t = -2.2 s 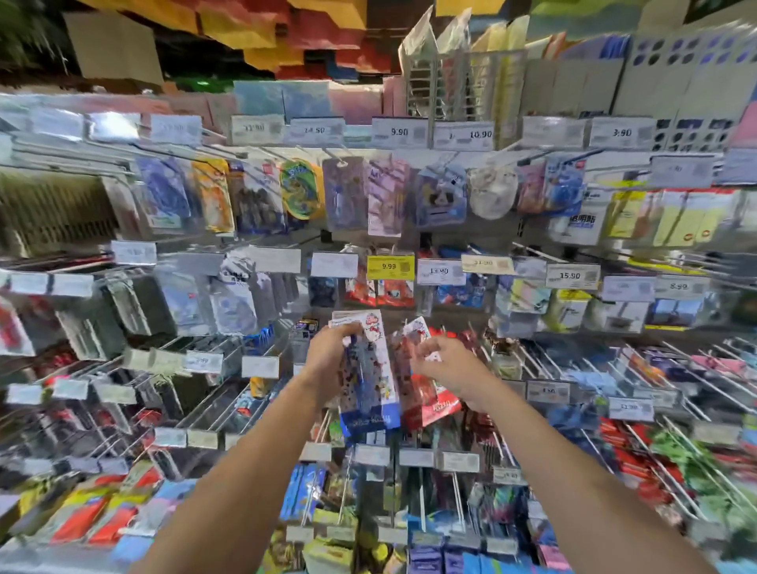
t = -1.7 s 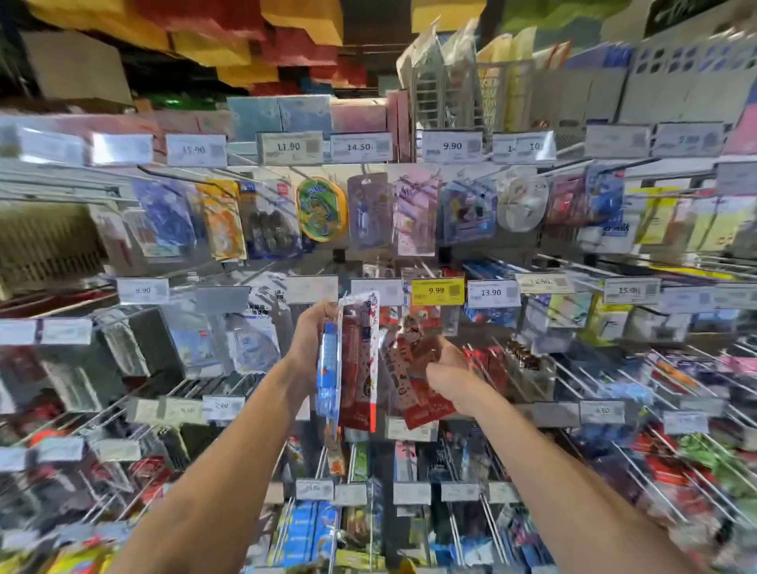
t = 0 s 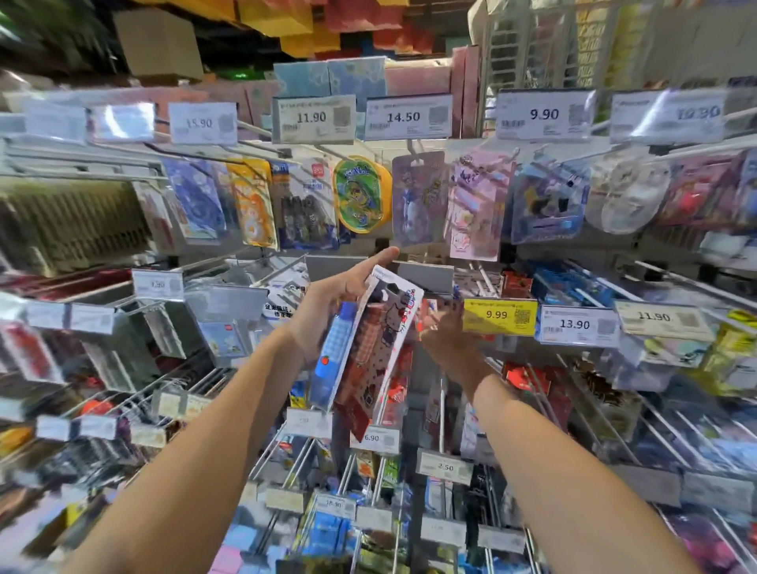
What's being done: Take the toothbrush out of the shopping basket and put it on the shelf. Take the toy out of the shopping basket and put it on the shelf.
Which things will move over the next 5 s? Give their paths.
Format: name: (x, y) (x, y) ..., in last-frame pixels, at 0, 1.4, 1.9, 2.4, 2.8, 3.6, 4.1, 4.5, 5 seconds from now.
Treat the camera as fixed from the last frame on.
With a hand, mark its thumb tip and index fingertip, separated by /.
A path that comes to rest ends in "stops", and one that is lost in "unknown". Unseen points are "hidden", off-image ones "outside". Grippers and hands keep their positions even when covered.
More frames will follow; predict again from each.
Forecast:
blue and white Hello Kitty pack: (336, 349) (372, 381) (392, 364) (410, 347) (414, 348) (427, 323) (423, 324) (423, 324) hidden
red Hello Kitty pack: (378, 355) (428, 370) hidden hidden hidden (482, 285) (473, 327) (473, 327) hidden
white flip-up price tag: (423, 281) (422, 283) (421, 280) (420, 277) (419, 279) (413, 279) (406, 307) (406, 307) hidden
left hand: (378, 292)/(400, 252) (382, 333)/(399, 254) unknown
right hand: (424, 331)/(428, 318) (450, 343)/(441, 364) unknown

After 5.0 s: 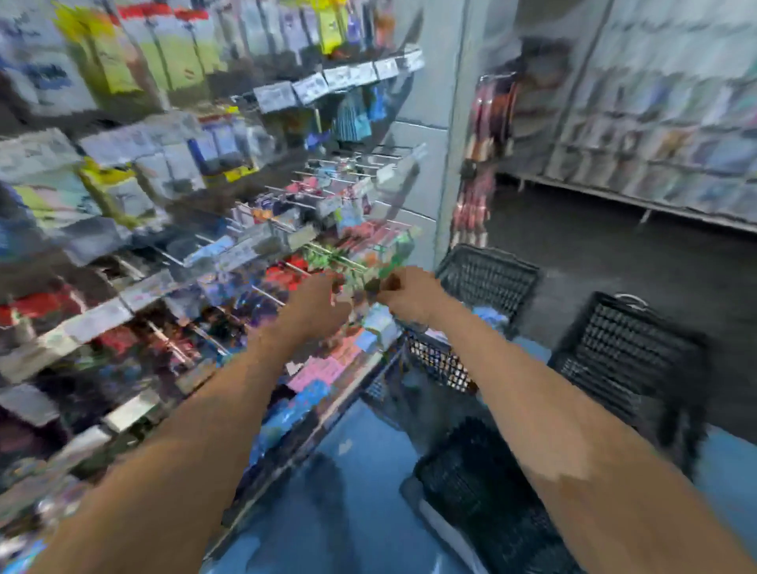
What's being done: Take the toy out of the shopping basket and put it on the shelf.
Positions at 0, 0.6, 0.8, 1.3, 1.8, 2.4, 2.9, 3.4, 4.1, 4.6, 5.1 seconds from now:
blue yo-yo toy pack: hidden (504, 326) (504, 326) (504, 326) (507, 323) (510, 326) (510, 320) (497, 286) (456, 264) (385, 229) (276, 287)
blue yo-yo toy pack: hidden hidden hidden hidden (496, 307) (503, 312) (499, 307) (480, 275) (445, 244) (357, 229) (279, 239)
blue yo-yo toy pack: hidden hidden hidden hidden hidden (495, 307) (493, 304) (475, 274) hidden hidden hidden
left hand: (351, 301)/(342, 295) (518, 304)/(506, 294) (512, 295)/(504, 290) (485, 293)/(485, 291) (491, 315)/(492, 316) (514, 321)/(508, 323) (501, 325)/(498, 315) (480, 294)/(485, 280) (437, 235)/(445, 253) (360, 219)/(364, 230) (235, 266)/(249, 277)
right hand: (380, 300)/(389, 306) (575, 307)/(578, 309) (551, 298)/(556, 299) (502, 302)/(507, 303) (493, 325)/(506, 324) (499, 324)/(511, 326) (506, 319)/(510, 319) (484, 276)/(502, 290) (464, 246)/(470, 252) (385, 213)/(390, 221) (270, 270)/(281, 280)

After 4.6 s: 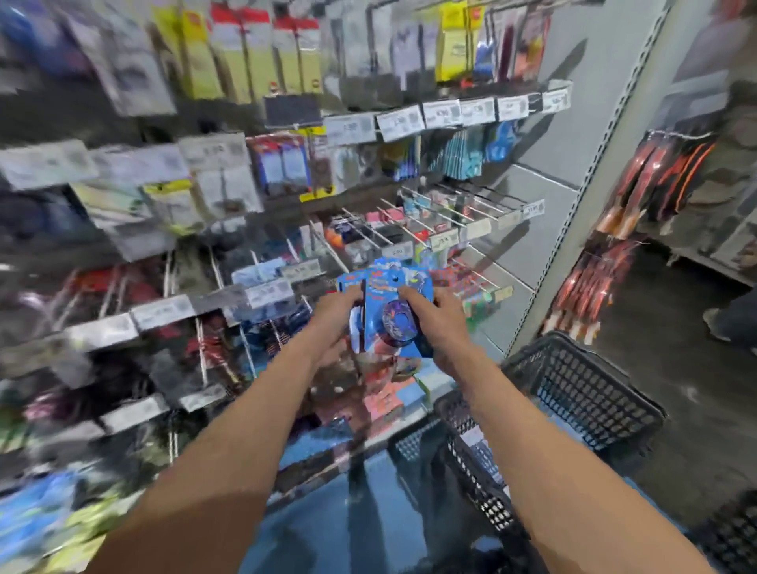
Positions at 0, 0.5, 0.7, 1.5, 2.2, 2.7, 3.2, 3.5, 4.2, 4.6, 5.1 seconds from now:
blue yo-yo toy pack: (395, 314) (220, 366) (159, 363) outside outside outside outside outside outside outside hidden
blue yo-yo toy pack: (361, 303) (243, 306) (182, 308) outside outside outside outside outside outside outside outside
left hand: (369, 291)/(375, 302) (193, 320)/(211, 334) (131, 319)/(157, 330) outside outside outside outside outside outside outside outside
right hand: (400, 293)/(404, 306) (222, 342)/(231, 358) (168, 338)/(177, 353) (23, 241)/(18, 251) outside unknown

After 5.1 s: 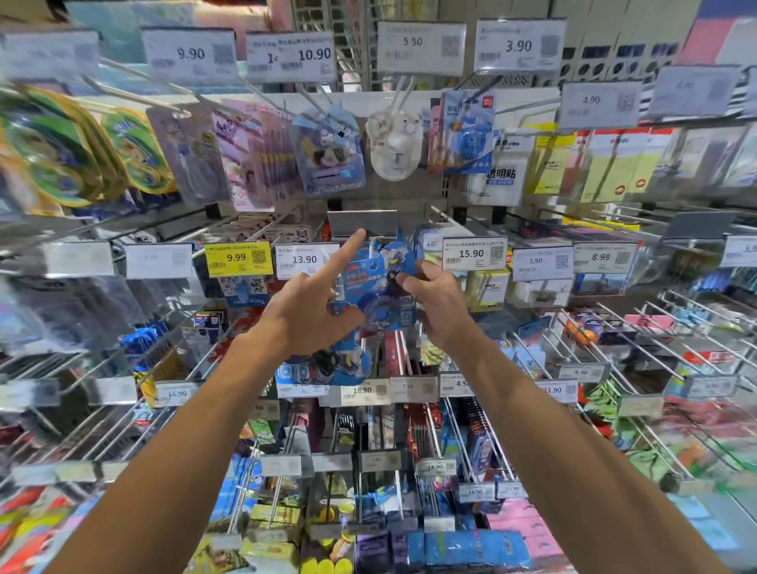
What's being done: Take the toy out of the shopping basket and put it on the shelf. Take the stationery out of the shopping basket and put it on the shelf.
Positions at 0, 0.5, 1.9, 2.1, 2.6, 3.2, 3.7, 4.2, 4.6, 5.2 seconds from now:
blue yo-yo toy pack: (325, 359) (352, 345) (388, 293) (386, 290) (382, 278) (370, 272) stops
cream 11.90 flip-up price tag: (363, 224) (360, 235) (360, 223) (361, 223) (362, 249) (361, 243) stops
left hand: (355, 311)/(360, 230) (358, 301)/(352, 235) (348, 281)/(348, 228) (351, 291)/(351, 225) (340, 306)/(350, 266) (335, 327)/(342, 331) (399, 348)/(405, 348) (580, 421)/(577, 401) outside outside
right hand: (399, 278)/(393, 270) (390, 268)/(400, 276) (399, 296)/(403, 313) (389, 292)/(390, 301) (428, 280)/(420, 274) (421, 289)/(416, 281) (441, 341)/(448, 354) (664, 471)/(664, 468) outside outside

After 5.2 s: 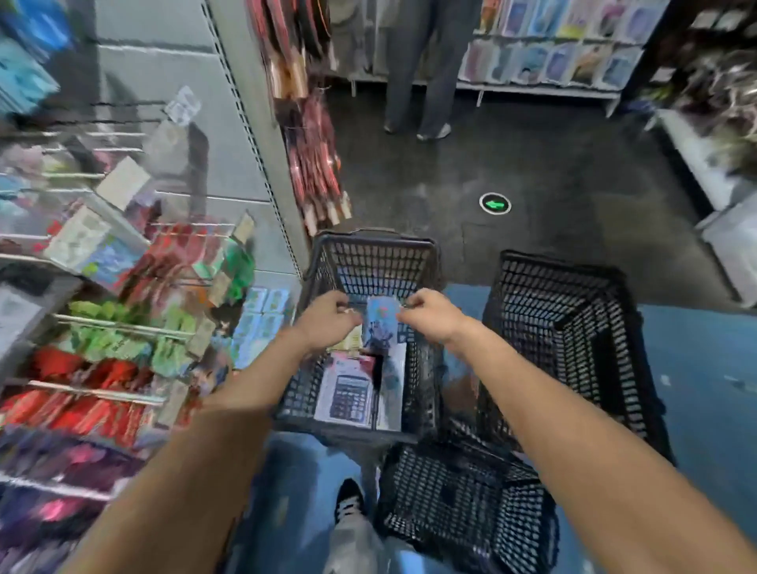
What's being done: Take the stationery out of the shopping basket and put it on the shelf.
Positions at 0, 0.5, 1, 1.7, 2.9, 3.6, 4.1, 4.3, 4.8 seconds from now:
light blue ruler set pouch: (381, 322) (382, 325) (388, 331) (391, 330) (209, 391) hidden hidden hidden hidden
bunch of clear stationery pouches: hidden (365, 316) (372, 317) (375, 318) (152, 448) hidden hidden hidden hidden
left hand: (361, 316)/(349, 305) (366, 322)/(367, 321) (381, 322)/(380, 320) (384, 317)/(380, 319) (109, 352)/(135, 361) unknown
right hand: (400, 314)/(409, 317) (384, 326)/(389, 323) (382, 328)/(391, 325) (389, 325)/(387, 319) (204, 386)/(188, 399) unknown

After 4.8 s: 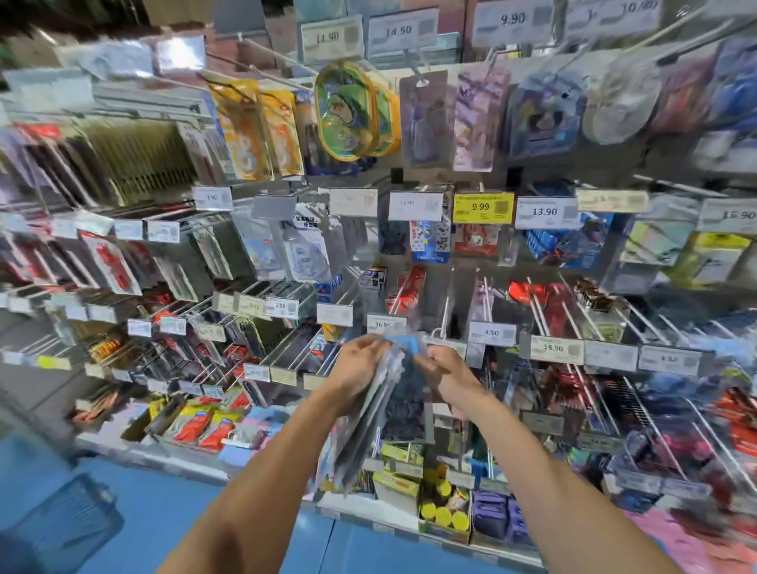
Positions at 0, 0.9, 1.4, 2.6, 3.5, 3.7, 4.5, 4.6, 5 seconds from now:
light blue ruler set pouch: (405, 391) (368, 288) (353, 243) (362, 231) (366, 222) (367, 221) (358, 230) stops
bunch of clear stationery pouches: (364, 412) (343, 300) (335, 277) (350, 266) (359, 286) (361, 290) (363, 320) (362, 322) (352, 317)
white flip-up price tag: (416, 206) (416, 206) (421, 190) (426, 180) (426, 180) (421, 182) (421, 207) stops
off-white flip-up price tag: (354, 202) (354, 202) (354, 190) (356, 176) (359, 178) (359, 184) (358, 202) stops
left hand: (388, 346)/(394, 355) (362, 237)/(366, 238) (347, 212)/(350, 218) (347, 207)/(353, 219) unknown
right hand: (407, 355)/(416, 377) (377, 251)/(371, 246) (361, 200)/(374, 215) (373, 176)/(374, 201) (374, 181)/(378, 202) (378, 185)/(386, 208) (389, 256)/(384, 260) (392, 260)/(385, 261) (364, 250)/(363, 253)

